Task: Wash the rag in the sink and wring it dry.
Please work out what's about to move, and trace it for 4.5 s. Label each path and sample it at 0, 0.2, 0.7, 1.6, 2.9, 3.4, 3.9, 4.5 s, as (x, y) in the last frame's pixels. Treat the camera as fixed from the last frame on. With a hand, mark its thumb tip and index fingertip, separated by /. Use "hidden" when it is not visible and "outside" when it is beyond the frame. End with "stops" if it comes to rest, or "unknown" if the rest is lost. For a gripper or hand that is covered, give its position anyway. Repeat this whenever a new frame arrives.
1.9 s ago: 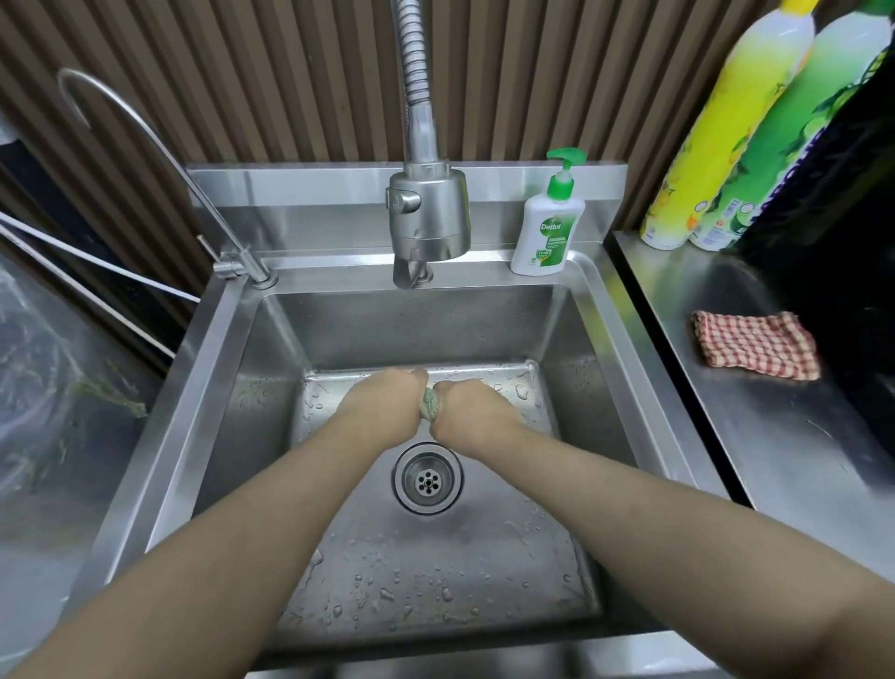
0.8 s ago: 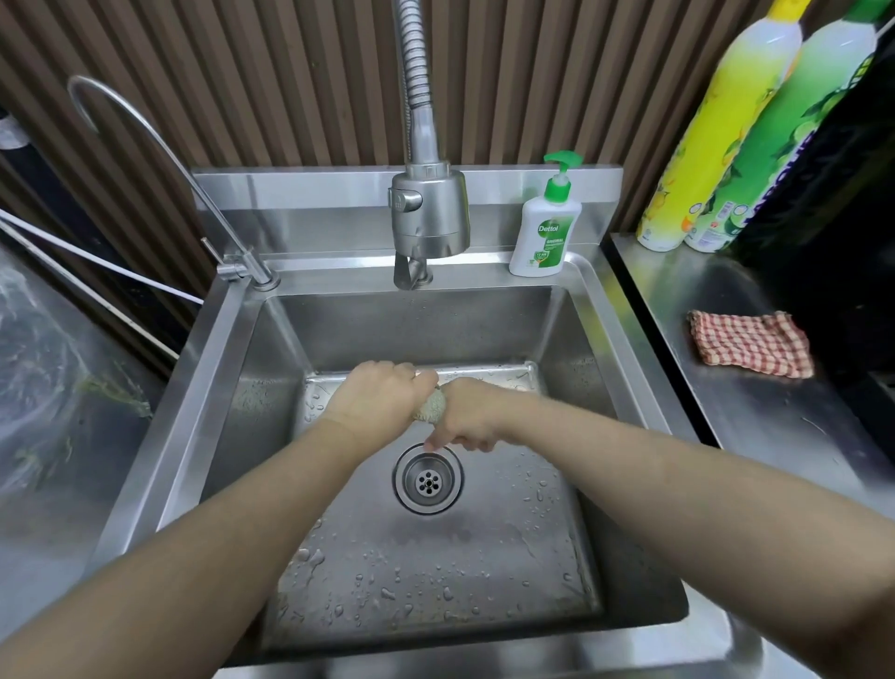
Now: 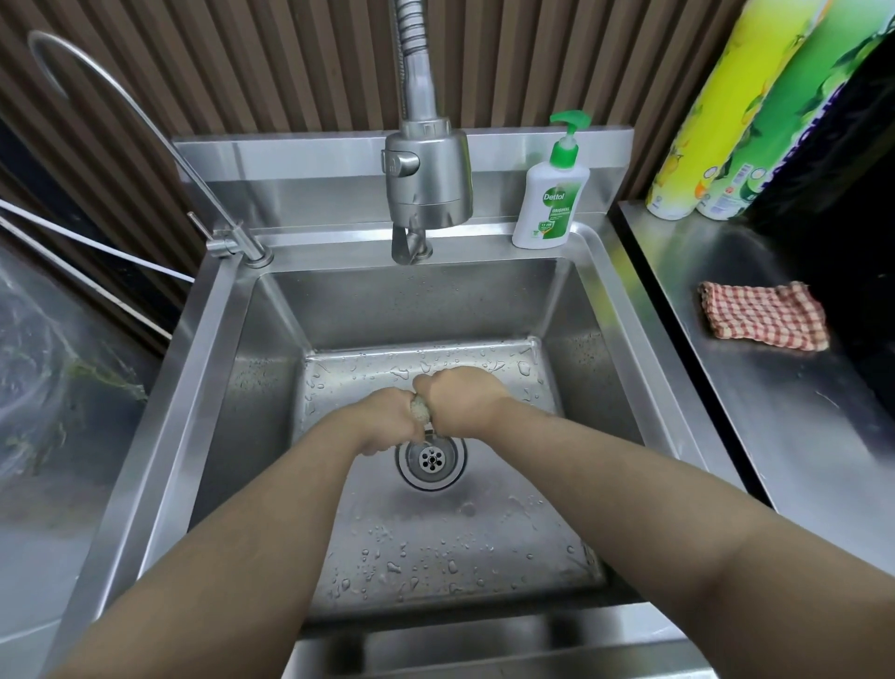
green rag: (421, 412) (422, 415) (458, 384) (492, 360) (481, 341) (484, 364) (522, 387) (509, 350)
left hand: (414, 441)/(415, 429) (415, 447)/(416, 435) (455, 379)/(447, 381) (481, 383)/(476, 390) (418, 328)/(415, 322) (469, 298)/(471, 268) (489, 356)/(481, 342) (495, 356)/(479, 328)
right hand: (443, 416)/(430, 394) (438, 427)/(428, 397) (464, 408)/(477, 378) (508, 365)/(514, 360) (542, 347)/(562, 331) (536, 349)/(516, 338) (522, 340)/(532, 350) (538, 352)/(557, 301)

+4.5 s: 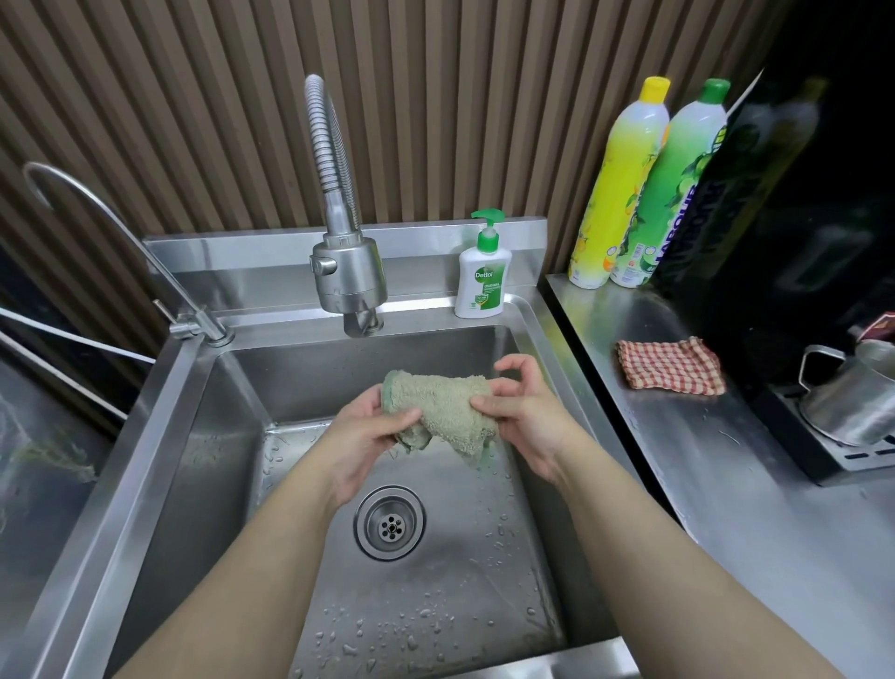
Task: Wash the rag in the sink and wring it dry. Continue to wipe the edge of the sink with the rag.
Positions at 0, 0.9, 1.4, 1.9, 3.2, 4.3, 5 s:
green rag: (442, 409) (469, 398) (563, 373) (556, 375) (623, 523) (687, 648) outside
left hand: (427, 415)/(416, 391) (436, 352)/(434, 366) (538, 331)/(525, 337) (542, 365)/(540, 368) (585, 418)/(594, 405) (646, 545)/(655, 524) outside/(451, 669)
right hand: (466, 409)/(482, 364) (516, 346)/(510, 364) (590, 335)/(603, 331) (573, 370)/(562, 331) (621, 527)/(604, 503) outside/(673, 617) outside

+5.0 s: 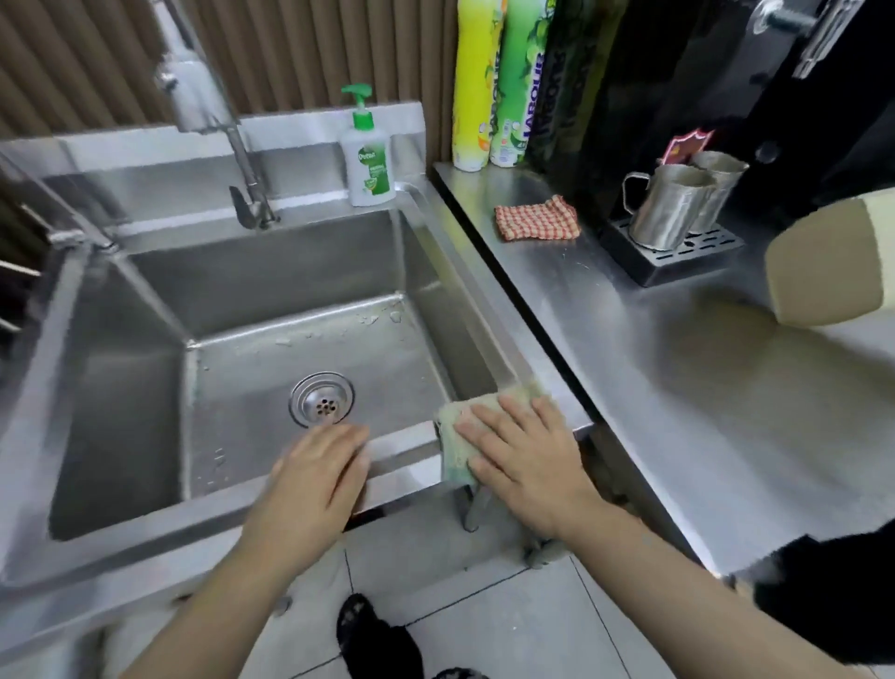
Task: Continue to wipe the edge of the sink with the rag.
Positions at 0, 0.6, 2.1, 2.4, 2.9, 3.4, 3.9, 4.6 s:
green rag: (475, 430) (363, 470) (98, 584) outside (5, 399) (55, 289) (45, 447) (41, 307)
left hand: (362, 460)/(361, 435) (280, 516)/(285, 489) outside outside outside outside outside outside/(13, 387)
right hand: (457, 453)/(451, 439) (358, 499)/(360, 471) (61, 628)/(104, 570) outside outside (49, 320)/(24, 299) (47, 475)/(35, 475) outside

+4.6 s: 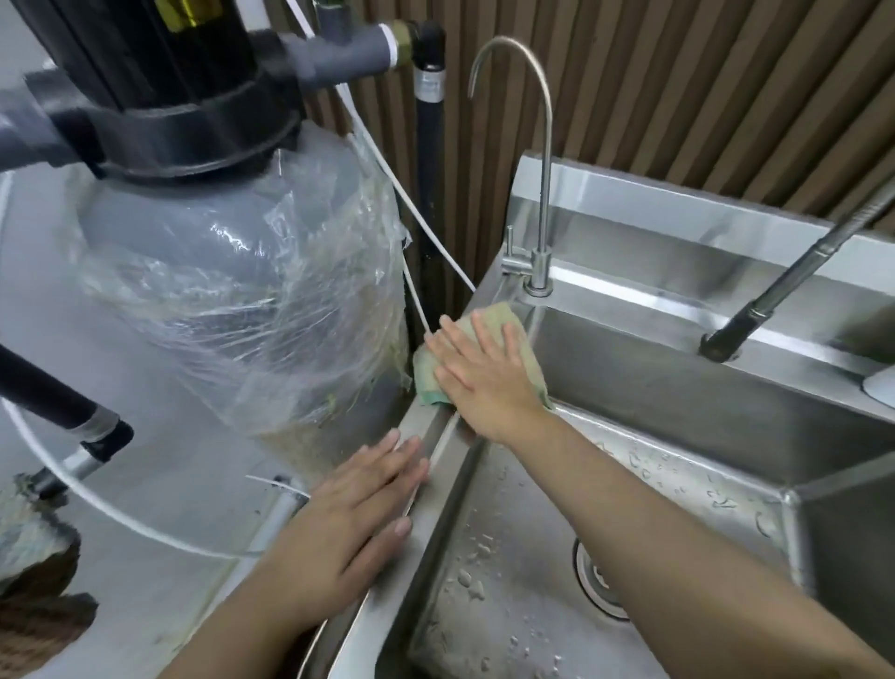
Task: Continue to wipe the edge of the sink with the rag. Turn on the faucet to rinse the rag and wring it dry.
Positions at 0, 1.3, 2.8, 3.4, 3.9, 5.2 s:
green rag: (473, 353) (575, 268) (845, 592) outside (883, 666) (725, 605)
flexible faucet with spray head: outside outside outside outside (839, 532) (808, 521)
left hand: (407, 512)/(427, 458) (513, 355)/(511, 319) (709, 403)/(753, 403) outside outside/(852, 476) (695, 499)/(704, 543)
right hand: (433, 373)/(421, 338) (575, 286)/(568, 259) outside/(848, 543) outside (887, 636)/(847, 605) (734, 570)/(713, 544)

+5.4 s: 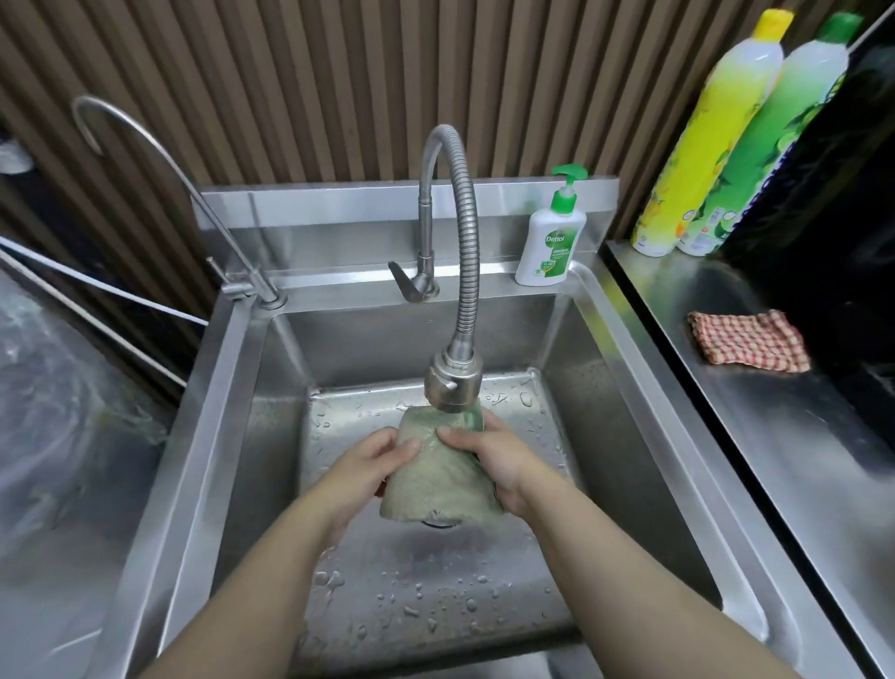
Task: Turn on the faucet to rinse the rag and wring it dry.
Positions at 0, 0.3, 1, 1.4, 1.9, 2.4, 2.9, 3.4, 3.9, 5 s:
green rag: (439, 470) (430, 456) (440, 459) (456, 453) (434, 443) (464, 443) (483, 469) (485, 474) (494, 479) (495, 453)
flexible faucet with spray head: (453, 381) (453, 381) (453, 381) (453, 381) (453, 381) (453, 381) (453, 381) (453, 381) (452, 379) (432, 79)
left hand: (425, 437)/(428, 450) (432, 423)/(444, 431) (414, 429)/(424, 432) (444, 480)/(429, 416) (428, 452)/(411, 444) (445, 433)/(443, 434) (416, 368)/(421, 364) (433, 271)/(409, 261) (451, 357)/(459, 350) (481, 67)/(435, 16)
right hand: (438, 435)/(435, 423) (461, 413)/(440, 426) (453, 417)/(441, 418) (465, 453)/(467, 389) (452, 429)/(450, 423) (492, 423)/(501, 423) (490, 459)/(484, 435) (495, 462)/(488, 437) (500, 466)/(501, 442) (502, 439)/(504, 414)

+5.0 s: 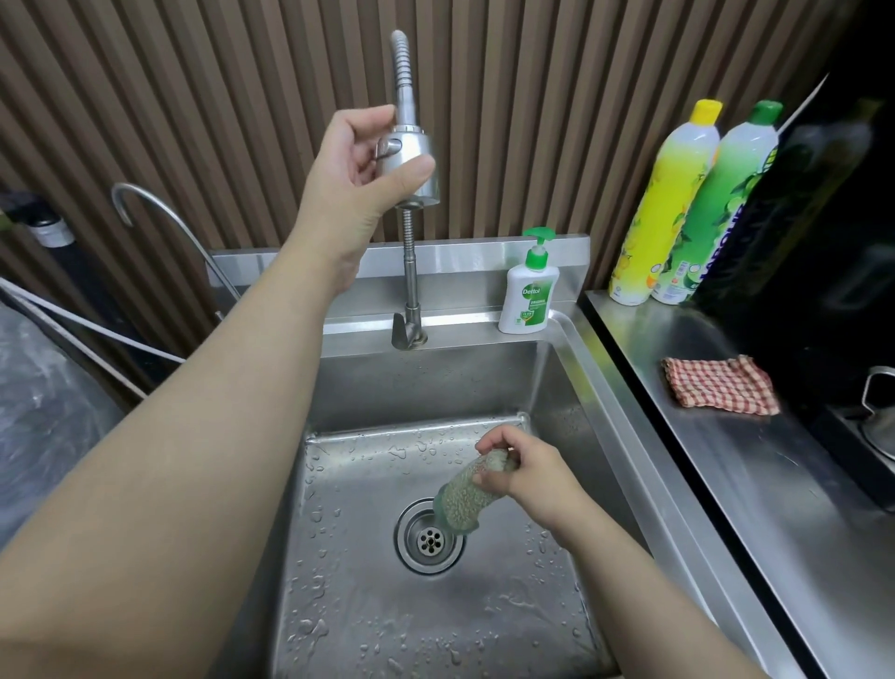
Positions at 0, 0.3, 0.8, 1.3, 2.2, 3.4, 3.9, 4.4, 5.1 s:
green rag: (468, 493) (454, 482) (446, 462) (432, 434) (422, 481) (426, 488) (420, 484) (428, 483) (423, 496)
flexible faucet with spray head: (407, 168) (412, 178) (415, 190) (421, 215) (421, 215) (421, 215) (421, 215) (421, 215) hidden
left hand: (433, 167)/(400, 129) (433, 174)/(402, 134) (420, 181)/(406, 152) (415, 463)/(419, 432) (397, 478)/(412, 449) (397, 483)/(411, 468) (412, 491)/(411, 475) (388, 476)/(409, 458) (421, 510)/(426, 506)
right hand: (475, 480)/(477, 456) (460, 469)/(465, 448) (452, 446)/(459, 425) (442, 445)/(437, 390) (426, 504)/(427, 491) (432, 508)/(432, 504) (431, 496)/(429, 475) (423, 518)/(428, 507) (433, 494)/(429, 478)

